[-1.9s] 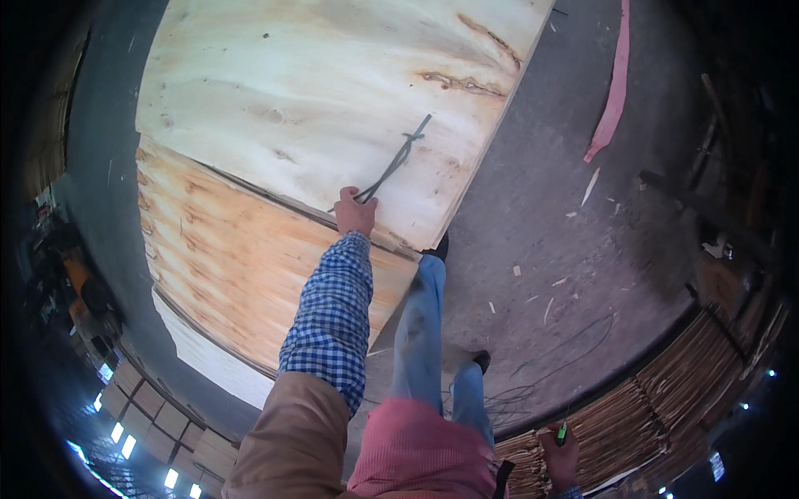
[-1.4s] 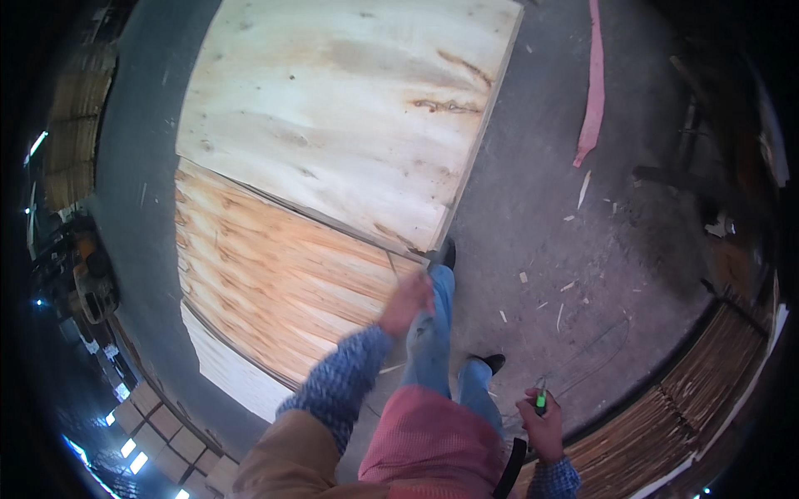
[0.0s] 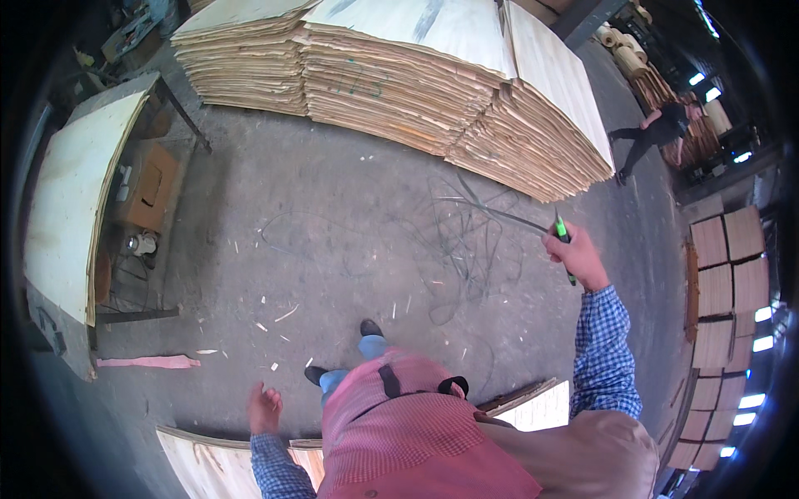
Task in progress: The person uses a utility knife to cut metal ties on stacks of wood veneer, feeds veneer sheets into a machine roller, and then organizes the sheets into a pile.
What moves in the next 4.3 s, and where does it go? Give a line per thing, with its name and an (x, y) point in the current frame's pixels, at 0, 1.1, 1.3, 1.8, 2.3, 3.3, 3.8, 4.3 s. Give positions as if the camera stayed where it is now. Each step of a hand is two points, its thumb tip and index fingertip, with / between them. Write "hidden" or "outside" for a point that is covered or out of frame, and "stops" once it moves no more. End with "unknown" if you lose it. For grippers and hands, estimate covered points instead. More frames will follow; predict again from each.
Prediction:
green and black utility knife: (563, 237) (443, 226) (448, 245) (416, 226) (294, 155) (127, 193) (90, 350) (85, 361)
left hand: (258, 385)/(264, 386) (207, 367)/(212, 366) (178, 341)/(183, 339) (173, 292)/(178, 292) (236, 396)/(238, 396) (123, 200)/(130, 197) (96, 340)/(99, 351) (94, 359)/(93, 372)
right hand: (545, 243)/(551, 244) (446, 242)/(454, 234) (441, 255)/(448, 255) (408, 237)/(418, 238) (305, 166)/(308, 161) (136, 162)/(128, 164) (106, 167)/(102, 157) (103, 184)/(99, 169)

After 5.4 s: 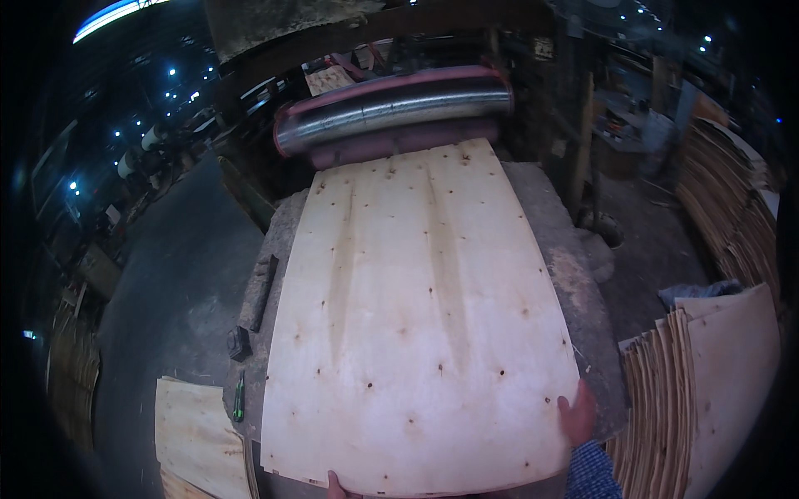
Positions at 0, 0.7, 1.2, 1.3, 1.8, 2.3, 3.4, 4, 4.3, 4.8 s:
left hand: (331, 472)/(348, 466) (320, 484)/(340, 477) (307, 485)/(328, 477) unknown
right hand: (563, 402)/(584, 382) (563, 387)/(579, 367) (514, 324)/(524, 299) (513, 324)/(523, 299) unknown

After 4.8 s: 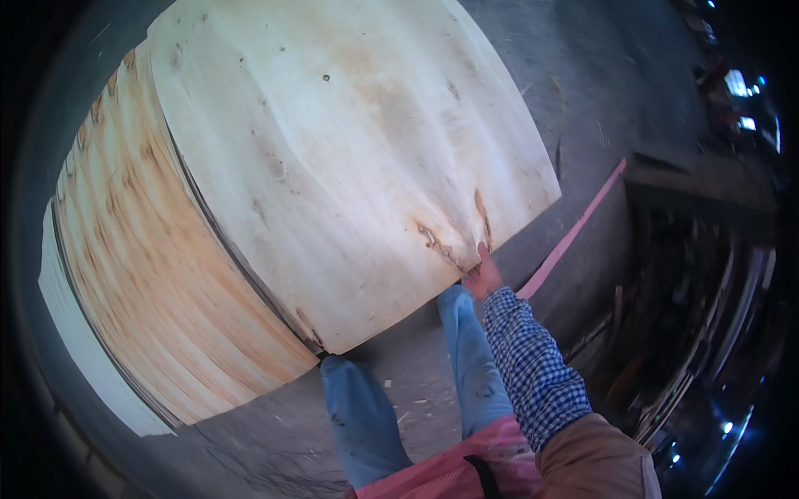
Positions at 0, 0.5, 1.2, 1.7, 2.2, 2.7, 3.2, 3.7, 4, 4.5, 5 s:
bundle of pale veneer sheets with V-shaped brown marks: (350, 150) (389, 132) (481, 79) (237, 299) (280, 276) outside outside outside outside (645, 483) (676, 444)
left hand: (354, 467)/(361, 466) (389, 462)/(392, 463) (492, 296)/(452, 272) (430, 324)/(418, 308) (417, 324)/(413, 306) (417, 470)/(411, 448) outside outside outside outside outside
right hand: (480, 245)/(470, 254) (539, 194)/(528, 203) (578, 233)/(583, 215) (395, 381)/(377, 366) (404, 297)/(393, 260) (441, 423)/(443, 392) (387, 374)/(381, 378) (440, 413)/(423, 409) (528, 480)/(505, 470) (624, 474)/(618, 465) (658, 435)/(659, 425)

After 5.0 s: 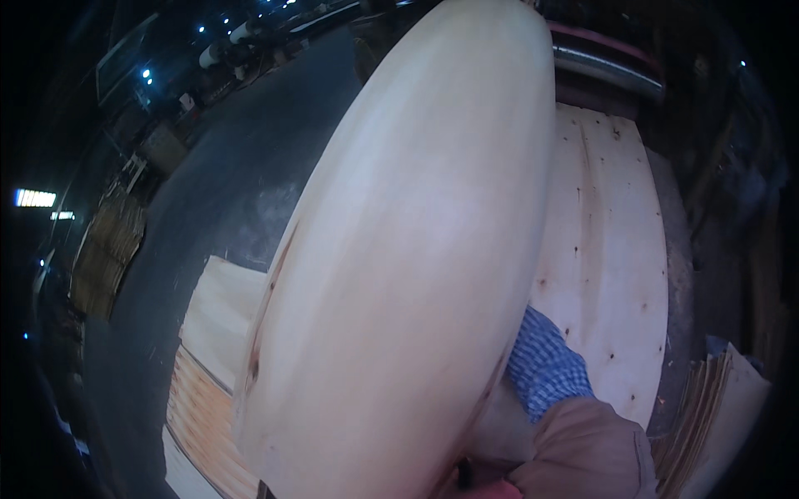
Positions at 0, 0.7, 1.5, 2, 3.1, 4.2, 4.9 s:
bundle of pale veneer sheets with V-shaped brown marks: (406, 249) (479, 280) (579, 290) (580, 277) (530, 291) (457, 231) (457, 231)
bundle of pale veneer sheets with two long dark knots: (222, 318) (222, 318) (222, 318) (222, 318) (222, 318) (222, 318) (252, 350)
left hand: outside (309, 434)/(334, 408) (511, 490)/(517, 490) (439, 464)/(447, 449) (458, 424)/(466, 422) (322, 475)/(334, 474) (286, 418)/(295, 415)
right hand: (539, 255)/(509, 252) (521, 386)/(548, 353) (657, 441)/(644, 434) (647, 440)/(651, 425) (675, 376)/(676, 367) (292, 389)/(295, 379) (307, 321)/(315, 324)

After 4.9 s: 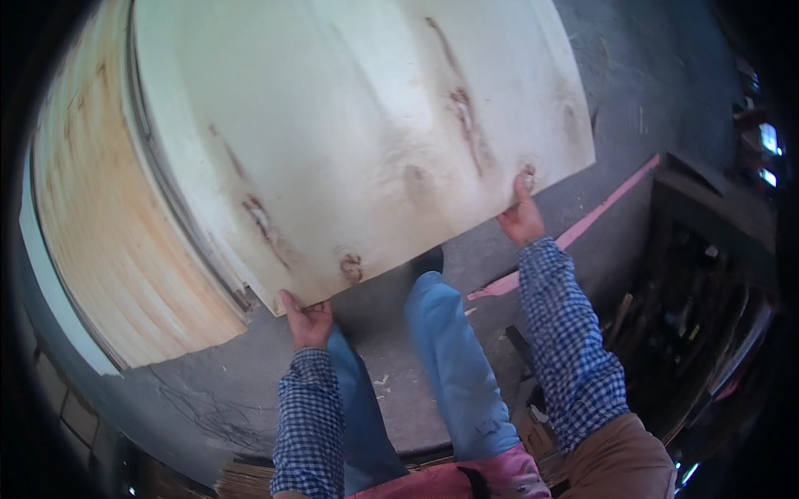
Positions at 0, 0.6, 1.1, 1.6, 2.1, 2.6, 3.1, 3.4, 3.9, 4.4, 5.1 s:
bundle of pale veneer sheets with two long dark knots: (356, 106) (55, 232) hidden (363, 491) outside hidden hidden hidden hidden hidden hidden
left hand: (279, 293)/(298, 283) (212, 388)/(217, 362) outside (185, 447)/(192, 436) (166, 457)/(167, 439) outside unknown
right hand: (518, 176)/(506, 175) (547, 272)/(529, 260) outside (484, 481)/(472, 474) (525, 408)/(517, 392) outside outside unknown

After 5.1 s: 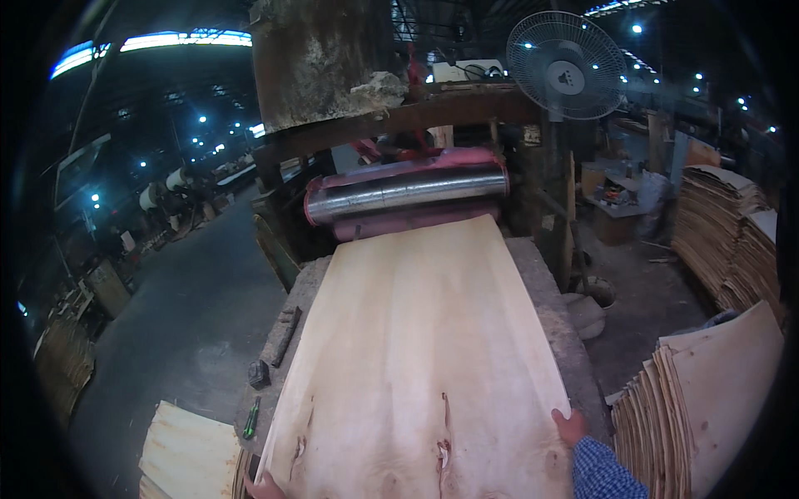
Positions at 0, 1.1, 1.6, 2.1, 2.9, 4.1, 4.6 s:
bundle of pale veneer sheets with two long dark knots: (418, 349) (400, 356) (399, 355) (398, 359) stops
right hand: (555, 413)/(564, 414) (558, 410)/(571, 410) (552, 412)/(570, 410) (550, 442)/(573, 426) (552, 445)/(574, 431) (559, 456)/(575, 451) (557, 457)/(573, 452)

